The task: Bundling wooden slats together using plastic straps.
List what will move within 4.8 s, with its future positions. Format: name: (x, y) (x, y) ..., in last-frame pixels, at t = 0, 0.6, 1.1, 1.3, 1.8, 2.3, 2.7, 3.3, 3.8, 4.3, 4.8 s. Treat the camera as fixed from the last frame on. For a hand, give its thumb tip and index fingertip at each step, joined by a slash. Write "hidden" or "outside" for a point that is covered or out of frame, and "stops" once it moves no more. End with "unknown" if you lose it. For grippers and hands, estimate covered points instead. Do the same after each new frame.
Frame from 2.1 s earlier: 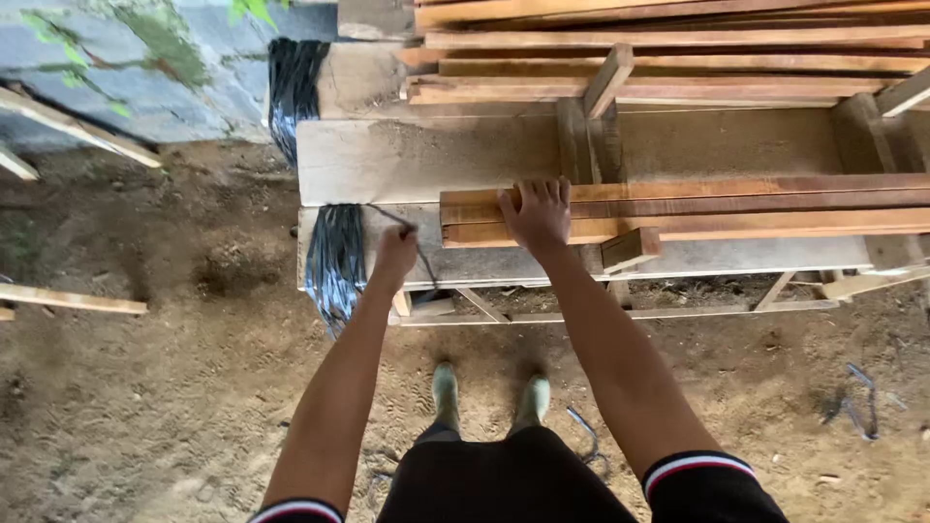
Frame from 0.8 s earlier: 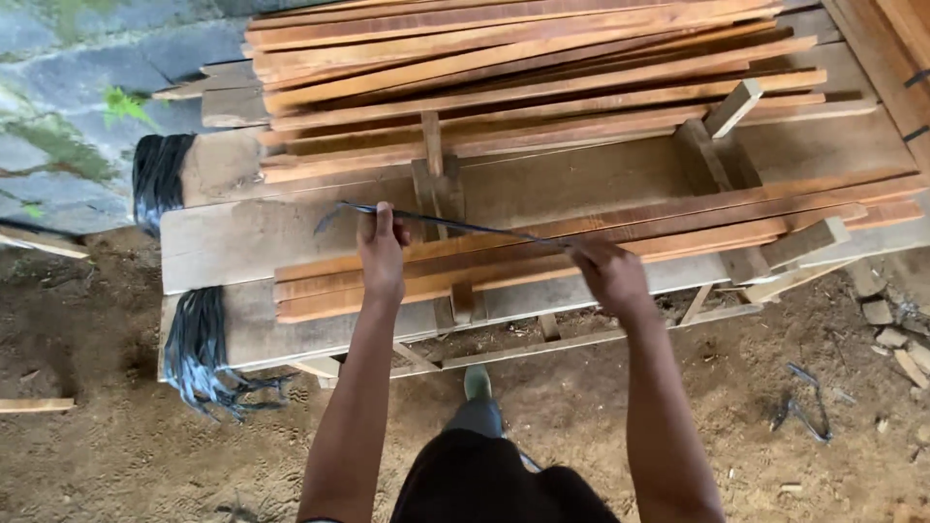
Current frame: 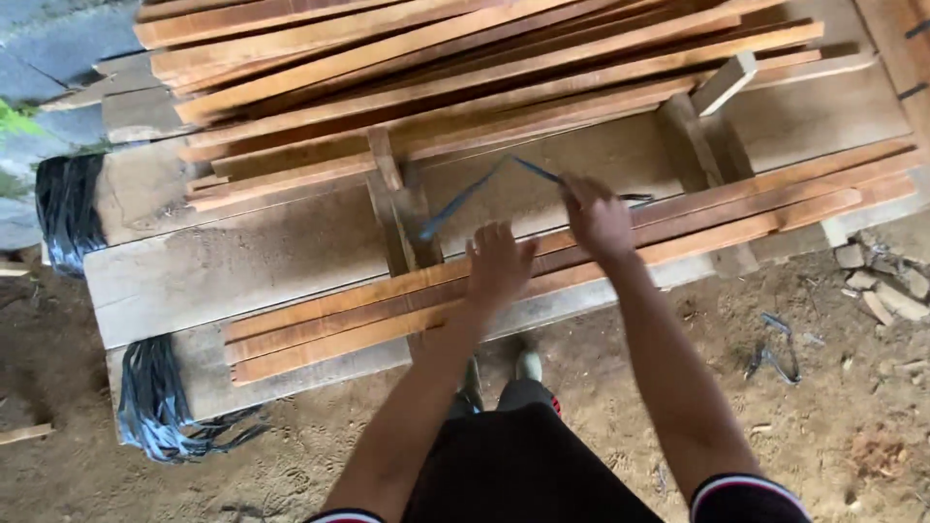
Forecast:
black plastic strap: (545, 174) (564, 197) (558, 208) (558, 213) (564, 211) (565, 215) (532, 222) (507, 233) (508, 224) (530, 285) (513, 300)
bundle of wooden slats: (567, 259) (575, 260) (589, 256) (585, 259) (588, 254) (590, 251) (591, 251) (581, 258) stops
left hand: (541, 242)/(505, 227) (540, 268)/(511, 252) (533, 261)/(513, 255) (528, 261)/(510, 252) (522, 255)/(509, 244) (521, 254)/(510, 237) (521, 268)/(515, 255) (530, 293)/(521, 292) (499, 306)/(492, 293) (490, 321)/(504, 327) (495, 320)/(488, 305)
right hand: (563, 191)/(560, 181) (566, 206)/(566, 199) (559, 215)/(562, 213) (556, 218)/(557, 213) (562, 214)/(559, 206) (560, 216)/(572, 229) (523, 222)/(525, 226) (514, 229)/(521, 233) (526, 218)/(521, 220) (488, 259)/(479, 254) (484, 251)/(485, 248)

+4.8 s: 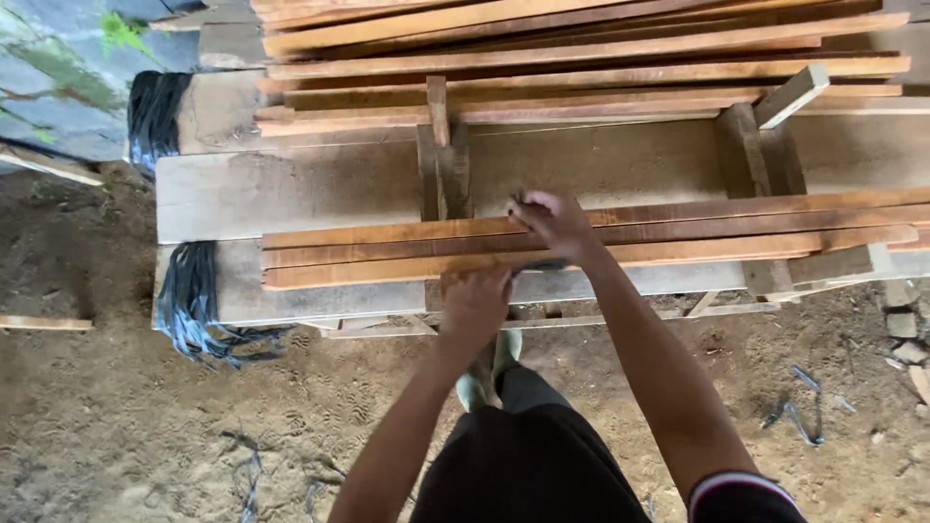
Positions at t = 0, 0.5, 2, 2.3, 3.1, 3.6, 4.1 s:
black plastic strap: (532, 264) (485, 223) (497, 192) (503, 203) (503, 200) (500, 204) (498, 242)
left hand: (511, 282)/(507, 268) (479, 217)/(472, 206) (494, 206)/(489, 195) (506, 208)/(494, 200) (502, 219)/(495, 200) (497, 208)/(492, 209) (486, 217)/(479, 222)
right hand: (514, 208)/(515, 208) (493, 191)/(489, 198) (502, 186)/(506, 182) (505, 191)/(508, 188) (502, 190)/(501, 192) (502, 198)/(499, 195) (515, 219)/(501, 202)

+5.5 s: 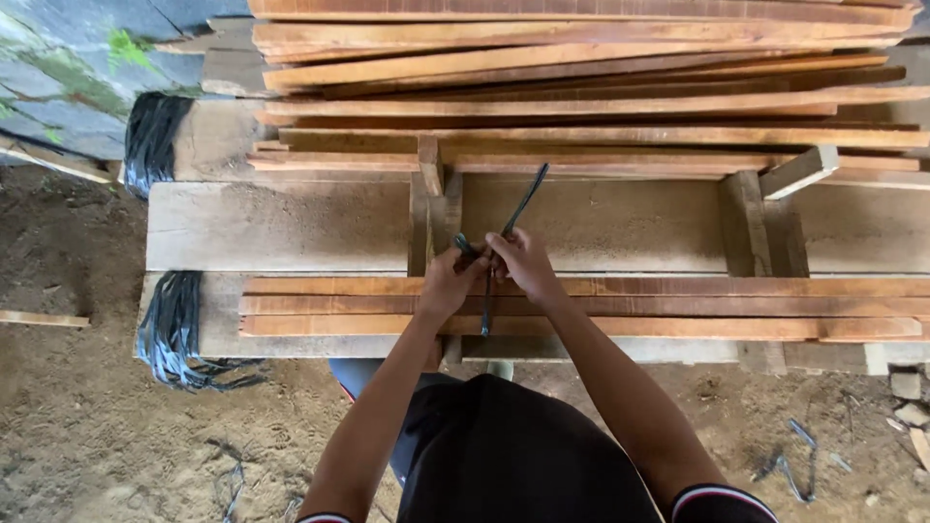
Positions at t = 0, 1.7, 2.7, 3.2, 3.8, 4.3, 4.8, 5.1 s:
black plastic strap: (491, 264) (490, 274) (489, 276) (485, 272) (477, 282) (481, 293) (468, 258) (486, 275)
left hand: (491, 254)/(481, 257) (482, 281)/(480, 275) (476, 272)/(476, 281) (471, 259)/(467, 283) (474, 277)/(470, 305) (470, 291)/(473, 315) (467, 253)/(470, 282) (488, 270)/(475, 296)
right hand: (489, 234)/(492, 247) (490, 263)/(487, 257) (486, 275)/(502, 271) (493, 219)/(485, 237) (476, 219)/(478, 240) (460, 251)/(473, 262) (483, 221)/(476, 238) (496, 219)/(496, 234)

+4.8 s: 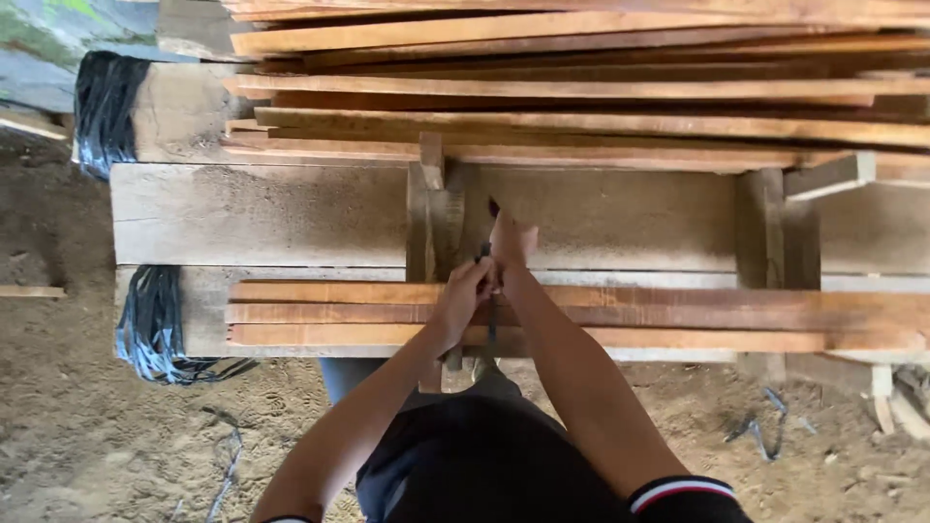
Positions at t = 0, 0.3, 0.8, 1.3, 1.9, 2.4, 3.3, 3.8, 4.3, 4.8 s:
black plastic strap: (488, 261) (508, 282) (492, 285) (489, 320) (481, 281) (476, 283) (483, 287) (483, 301) (480, 294) (478, 305)
bundle of wooden slats: (603, 317) (614, 317) (606, 318) (595, 339) (587, 322) (594, 316) (596, 326) (591, 332) stops
left hand: (490, 260)/(492, 291) (513, 280)/(500, 309) (486, 284)/(481, 315) (486, 319)/(486, 335) (484, 271)/(478, 292) (469, 279)/(461, 310) (482, 289)/(472, 312) (474, 305)/(464, 326) (466, 287)/(470, 314) (470, 292)/(467, 321)
right hand: (503, 218)/(495, 236) (517, 217)/(518, 235) (492, 221)/(494, 238) (477, 275)/(487, 279) (483, 214)/(482, 230) (480, 216)/(489, 230) (486, 221)/(488, 240) (476, 228)/(477, 252) (479, 233)/(482, 249) (489, 227)/(492, 247)

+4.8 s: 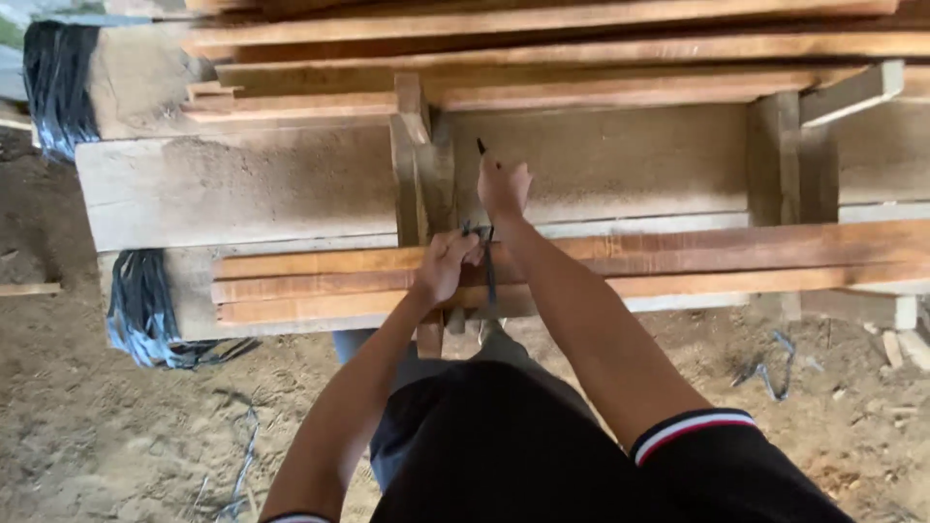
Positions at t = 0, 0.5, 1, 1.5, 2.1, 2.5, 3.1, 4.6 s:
black plastic strap: (485, 241) (484, 231) (482, 232) (488, 226) (485, 242) (479, 235) (491, 227) (496, 216)
bundle of wooden slats: (602, 267) (601, 251) (598, 243) (615, 252) stops
left hand: (477, 227)/(475, 258) (477, 225)/(465, 258) (481, 223)/(467, 249) (484, 182)/(475, 201) (476, 176)/(472, 203) (484, 224)/(469, 239) (493, 207)/(485, 219) (488, 215)/(491, 214)
right hand: (491, 157)/(497, 178) (469, 160)/(473, 180) (500, 150)/(493, 158) (515, 215)/(517, 226) (500, 251)/(483, 220) (502, 258)/(484, 216) (507, 265)/(492, 224) (494, 232)/(497, 201)

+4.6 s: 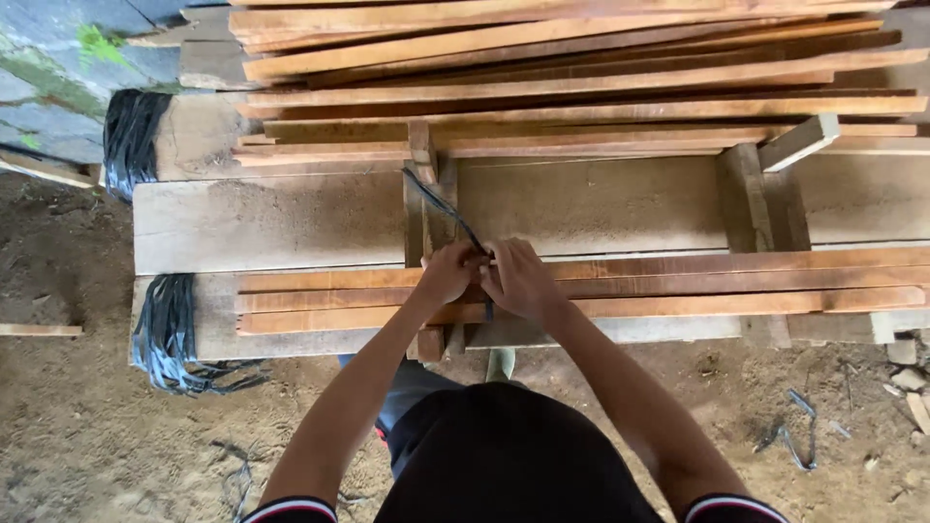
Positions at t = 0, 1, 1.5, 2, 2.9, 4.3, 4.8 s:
left hand: (478, 259)/(481, 259) (484, 273)/(472, 264) (484, 268)/(462, 253) (480, 270)/(451, 272) (477, 262)/(452, 264) (468, 262)/(465, 268) (478, 277)/(465, 279)
right hand: (481, 270)/(483, 242) (493, 277)/(484, 260) (491, 272)/(493, 272) (481, 270)/(484, 268) (490, 260)/(487, 260) (480, 251)/(479, 256) (471, 246)/(477, 241)

